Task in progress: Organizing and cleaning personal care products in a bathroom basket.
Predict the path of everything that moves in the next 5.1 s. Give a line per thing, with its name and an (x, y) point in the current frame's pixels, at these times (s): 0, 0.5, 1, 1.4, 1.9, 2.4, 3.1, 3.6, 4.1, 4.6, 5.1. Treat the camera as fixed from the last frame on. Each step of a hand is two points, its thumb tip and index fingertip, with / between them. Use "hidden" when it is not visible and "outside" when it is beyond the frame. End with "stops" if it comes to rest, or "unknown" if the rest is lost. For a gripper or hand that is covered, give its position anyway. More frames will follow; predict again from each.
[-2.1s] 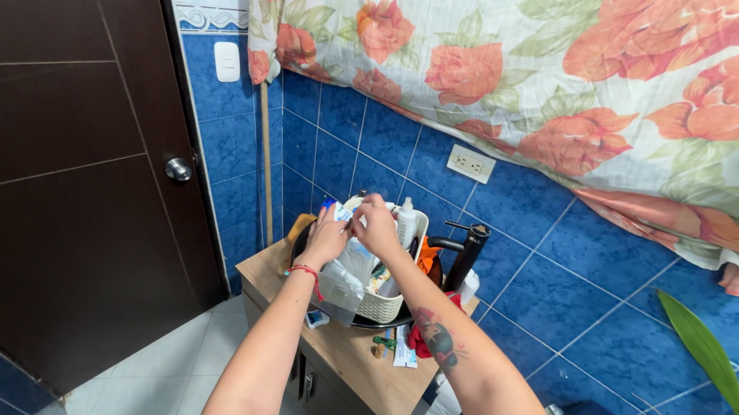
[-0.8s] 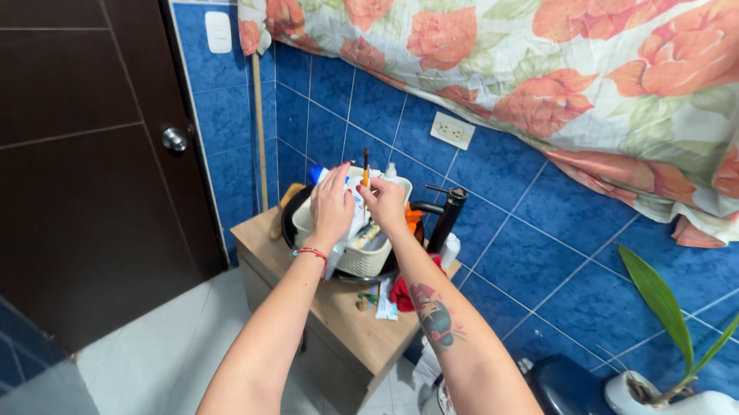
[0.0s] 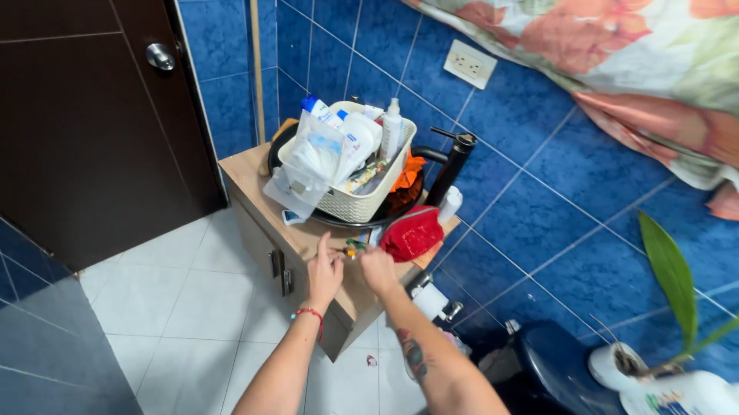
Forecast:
clear plastic lidded box of packets: (312, 157) (312, 157) (312, 157) (312, 157) (302, 138) (310, 151) (316, 175) (313, 176) (317, 164) stops
left hand: (337, 257)/(325, 230) (344, 289)/(333, 260) (344, 290)/(339, 261) (350, 244)/(355, 228) (314, 153)/(323, 149) (296, 122)/(306, 120) (305, 126)/(321, 122) (302, 123)/(317, 117) (299, 121)/(303, 120) stops
right hand: (363, 261)/(361, 257) (359, 272)/(356, 261) (354, 273)/(357, 263) (358, 231)/(361, 228) (334, 153)/(338, 140) (322, 133)/(319, 118) (311, 140)/(316, 136) (311, 136)/(312, 139) (314, 128)/(313, 129) (313, 160)/(322, 152) (318, 157)/(323, 153)

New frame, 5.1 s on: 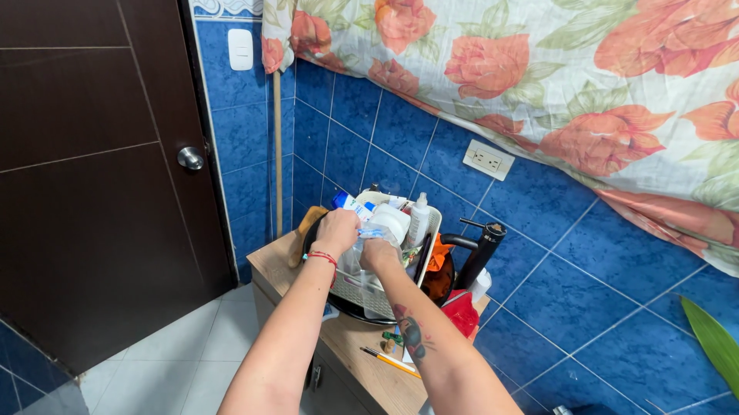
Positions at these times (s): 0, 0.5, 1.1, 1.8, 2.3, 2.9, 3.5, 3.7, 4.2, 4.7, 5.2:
clear plastic lidded box of packets: (360, 263) (361, 261) (377, 267) (390, 274) stops
thin white stick tool: hidden hidden (380, 233) (411, 317) (433, 375) (412, 373) (392, 372) (392, 370) (396, 375) (384, 372) (384, 372)
left hand: (355, 231)/(359, 230) (347, 242)/(351, 232) (376, 237)/(376, 233) (463, 307)/(467, 304) (436, 383)/(442, 371) (400, 402)/(396, 376) (404, 408)/(394, 379) (393, 398)/(392, 375) (399, 404)/(395, 378) (391, 411)/(379, 383) outside/(392, 381)
right hand: (366, 259)/(369, 252) (373, 249)/(369, 239) (389, 237)/(385, 233) (457, 308)/(458, 303) (445, 378)/(438, 371) (414, 392)/(408, 383) (408, 389)/(403, 374) (406, 395)/(404, 376) (412, 398)/(407, 379) (419, 366)/(419, 354) outside/(391, 390)

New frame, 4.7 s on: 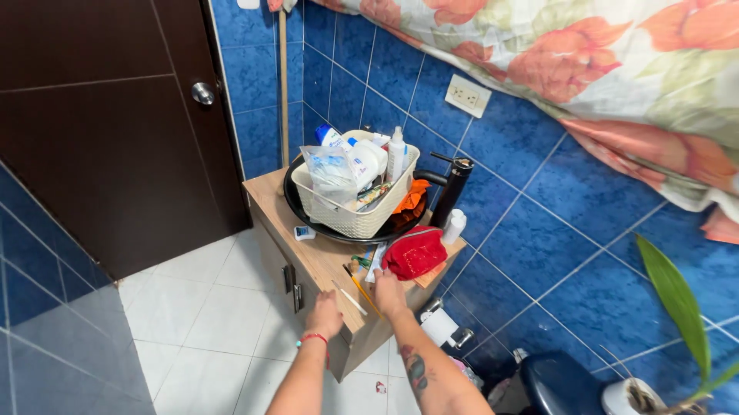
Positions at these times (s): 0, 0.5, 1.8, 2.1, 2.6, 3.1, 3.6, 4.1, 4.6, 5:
clear plastic lidded box of packets: (330, 175) (330, 175) (330, 175) (330, 175) (311, 144) (266, 78) (224, 119) (239, 121) (239, 126) (240, 130)
left hand: (340, 317)/(335, 295) (358, 333)/(351, 299) (350, 283)/(335, 241) (322, 237)/(313, 200) (306, 170)/(279, 134) (284, 101)/(229, 56) (233, 130)/(187, 97) (248, 138)/(215, 108) (248, 137)/(230, 112) (252, 142)/(235, 125)
right hand: (374, 285)/(376, 275) (355, 329)/(346, 303) (364, 275)/(358, 248) (356, 219)/(355, 199) (339, 144)/(337, 139) (308, 73)/(303, 68) (258, 116)/(255, 111) (249, 118)/(255, 112) (248, 130)/(250, 123) (244, 128)/(252, 138)

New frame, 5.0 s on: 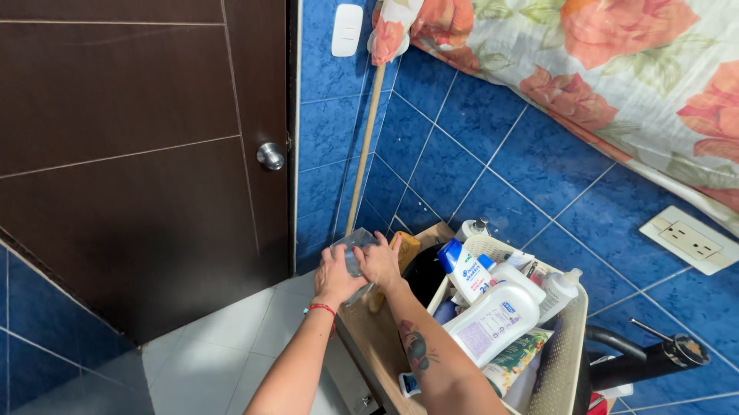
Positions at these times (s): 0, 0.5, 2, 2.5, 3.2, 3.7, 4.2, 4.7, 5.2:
clear plastic lidded box of packets: (354, 261) (366, 253) (365, 290) stops
white bottle with purple cap: (490, 326) (490, 326) (494, 340) (469, 299) (466, 302) (450, 308) (453, 316) (447, 311) (447, 311)
white shampoo bottle with blue flip cap: (466, 272) (466, 272) (466, 272) (484, 303) (482, 290) (477, 287) (492, 283) (511, 284) (574, 314)
left hand: (369, 278)/(344, 247) (381, 262)/(369, 225) (538, 381)/(510, 294) (495, 321)/(483, 308) (488, 312)/(471, 306) (472, 320)/(449, 294) (491, 326)/(474, 295) (558, 325)/(540, 300) (630, 360)/(610, 334)
right hand: (355, 252)/(360, 259) (377, 233)/(376, 229) (514, 301)/(522, 283) (517, 304)/(512, 289) (497, 333)/(503, 311) (481, 338)/(519, 313) (493, 345)/(528, 317) (542, 352)/(559, 323) (623, 386)/(618, 374)

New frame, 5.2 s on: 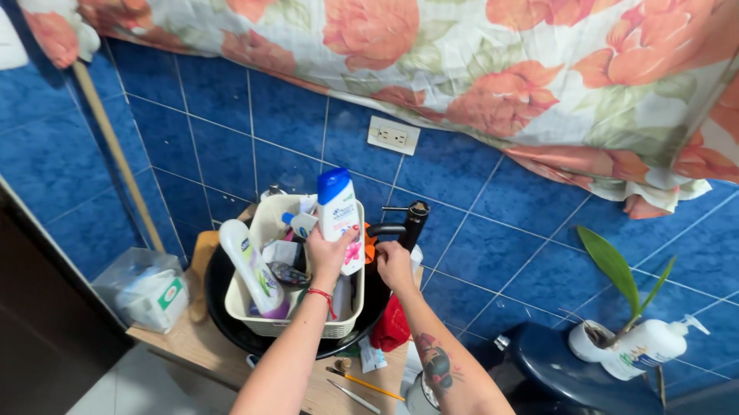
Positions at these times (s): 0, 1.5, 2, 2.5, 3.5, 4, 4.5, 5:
white shampoo bottle with blue flip cap: (341, 220) (349, 240) (322, 207) (295, 213) (308, 221) (366, 207) (383, 244) (371, 243)
orange cloth: (369, 244) (386, 252) (341, 186) (319, 168) (336, 173) (388, 220) (409, 244) (401, 227)
left hand: (357, 229)/(344, 219) (362, 249)/(347, 240) (339, 220)/(320, 198) (316, 224)/(298, 193) (325, 230)/(302, 199) (366, 181)/(340, 150) (362, 168)/(363, 178) (405, 221)/(376, 193)
right hand: (383, 251)/(379, 246) (402, 234)/(403, 231) (342, 194)/(349, 168) (321, 144)/(326, 137) (325, 157)/(331, 146) (364, 235)/(358, 184) (389, 266)/(376, 217) (379, 250)/(366, 208)

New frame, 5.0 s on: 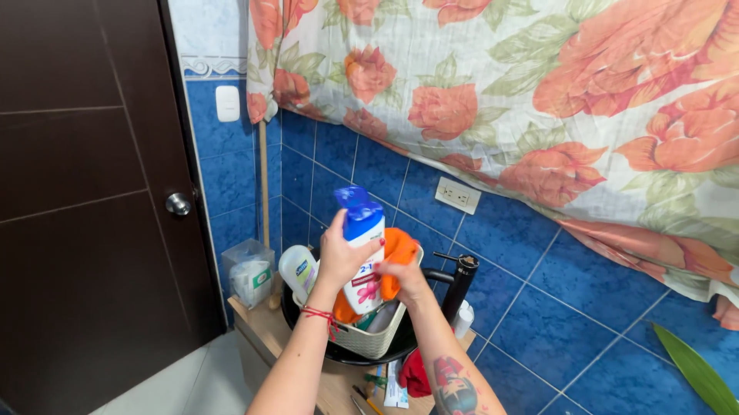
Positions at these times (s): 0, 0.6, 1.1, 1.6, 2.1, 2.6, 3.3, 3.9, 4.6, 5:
white shampoo bottle with blue flip cap: (364, 261) (343, 272) (340, 267) (334, 249) (337, 260) (350, 268) (353, 268) (340, 272) (328, 269) (339, 268)
orange cloth: (394, 259) (359, 224) (363, 229) (354, 232) (385, 231) (392, 227) (372, 232) (364, 246) (358, 259) (369, 265)
left hand: (381, 243)/(366, 219) (364, 259)/(346, 205) (368, 264)/(352, 198) (365, 235)/(328, 183) (355, 249)/(325, 193) (370, 263)/(339, 202) (365, 263)/(355, 211) (360, 274)/(340, 209) (346, 266)/(316, 195) (348, 271)/(327, 204)
right hand: (371, 270)/(374, 239) (340, 247)/(355, 213) (341, 247)/(355, 217) (363, 223)/(368, 199) (404, 197)/(404, 192) (398, 201)/(397, 189) (373, 202)/(368, 192) (357, 218)/(357, 207) (360, 245)/(350, 196) (348, 215)/(355, 207)

